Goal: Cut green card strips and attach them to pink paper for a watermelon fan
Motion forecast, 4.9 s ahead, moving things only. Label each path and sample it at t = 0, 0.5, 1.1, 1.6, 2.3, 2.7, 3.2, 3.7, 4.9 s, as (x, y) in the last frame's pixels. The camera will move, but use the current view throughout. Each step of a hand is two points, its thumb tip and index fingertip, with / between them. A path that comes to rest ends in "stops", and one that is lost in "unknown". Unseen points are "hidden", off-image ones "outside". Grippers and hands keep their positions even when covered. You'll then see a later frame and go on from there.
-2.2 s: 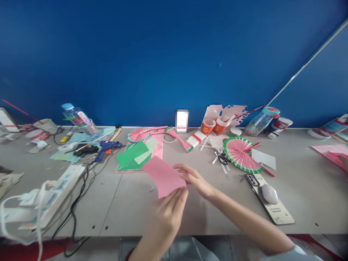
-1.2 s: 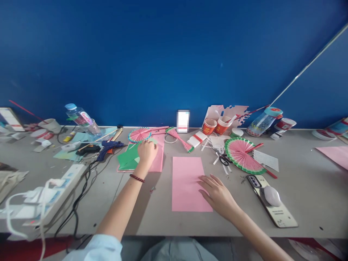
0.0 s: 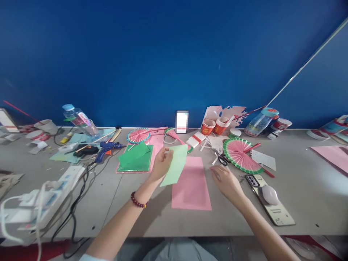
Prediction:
light green card: (175, 165) (182, 174) (182, 175) (182, 176) (182, 172) (180, 168) (179, 167) (182, 166) (179, 160)
black-handled scissors: (221, 158) (220, 156) (218, 152) (220, 146) (227, 154) (199, 165) (205, 165) (199, 167) hidden
left hand: (174, 150)/(171, 152) (176, 162)/(175, 163) (178, 165)/(177, 163) (178, 165)/(178, 162) (177, 162)/(175, 158) (174, 159)/(172, 157) (173, 158)/(172, 158) (175, 158)/(173, 156) (181, 164)/(179, 158)
right hand: (214, 171)/(209, 170) (225, 160)/(222, 158) (223, 157)/(221, 153) (224, 142)/(221, 137) (229, 154)/(226, 147) (198, 161)/(196, 161) (203, 157)/(201, 163) (189, 171)/(195, 171) unknown

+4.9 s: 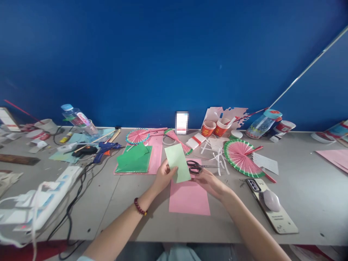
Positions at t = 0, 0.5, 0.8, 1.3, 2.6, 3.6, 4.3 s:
light green card: (177, 162) (176, 162) (175, 162) (183, 168) hidden (176, 163) (161, 149)
black-handled scissors: hidden (190, 163) (190, 163) (195, 163) (181, 177) (187, 179) (181, 176)

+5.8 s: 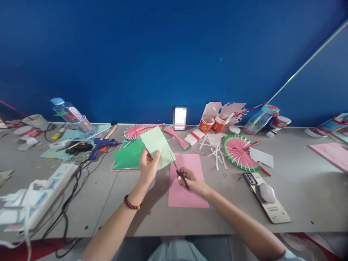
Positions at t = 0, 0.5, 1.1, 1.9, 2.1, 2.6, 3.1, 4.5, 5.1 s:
left hand: (160, 151)/(156, 145) (161, 151)/(156, 146) (161, 151)/(156, 146) (161, 152)/(157, 147) (161, 151)/(156, 147) (161, 151)/(156, 147) (160, 151)/(156, 147) (161, 151)/(160, 153) (167, 154)/(165, 157)

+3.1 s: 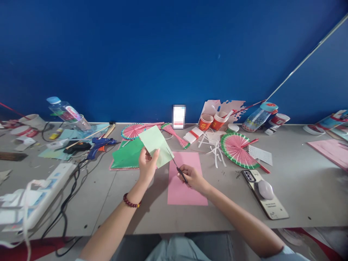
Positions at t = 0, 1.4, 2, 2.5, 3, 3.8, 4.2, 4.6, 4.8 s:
light green card: (156, 146) (156, 147) (160, 149) (163, 152) (163, 152) stops
left hand: (159, 150)/(155, 146) (159, 149)/(159, 152) (165, 153)/(164, 155) (168, 155)/(167, 159) (169, 155)/(167, 159) (168, 155)/(167, 159) (168, 155)/(167, 158) (161, 151)/(162, 150) (162, 151)/(163, 152)

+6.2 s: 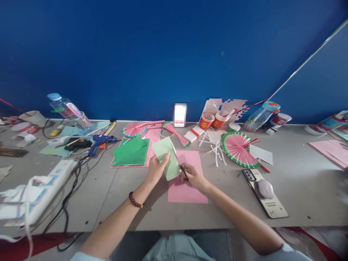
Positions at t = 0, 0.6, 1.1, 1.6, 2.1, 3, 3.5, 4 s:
left hand: (170, 154)/(170, 157) (171, 154)/(170, 158) (172, 155)/(170, 160) (174, 158)/(171, 164) stops
right hand: (177, 170)/(183, 173) (177, 170)/(184, 173) (178, 169)/(184, 172) (179, 167)/(184, 171) (180, 166)/(185, 170) (179, 166)/(185, 170) (180, 166)/(184, 171) (182, 164)/(185, 170)

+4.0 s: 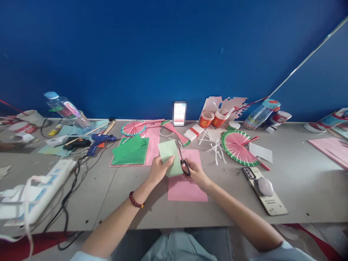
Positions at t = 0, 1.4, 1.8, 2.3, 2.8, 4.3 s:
light green card: (171, 157) (153, 148) stops
black-handled scissors: (183, 162) (177, 170) stops
left hand: (174, 156)/(173, 162) (155, 145)/(155, 148) stops
right hand: (181, 162)/(184, 168) (175, 175)/(179, 176) stops

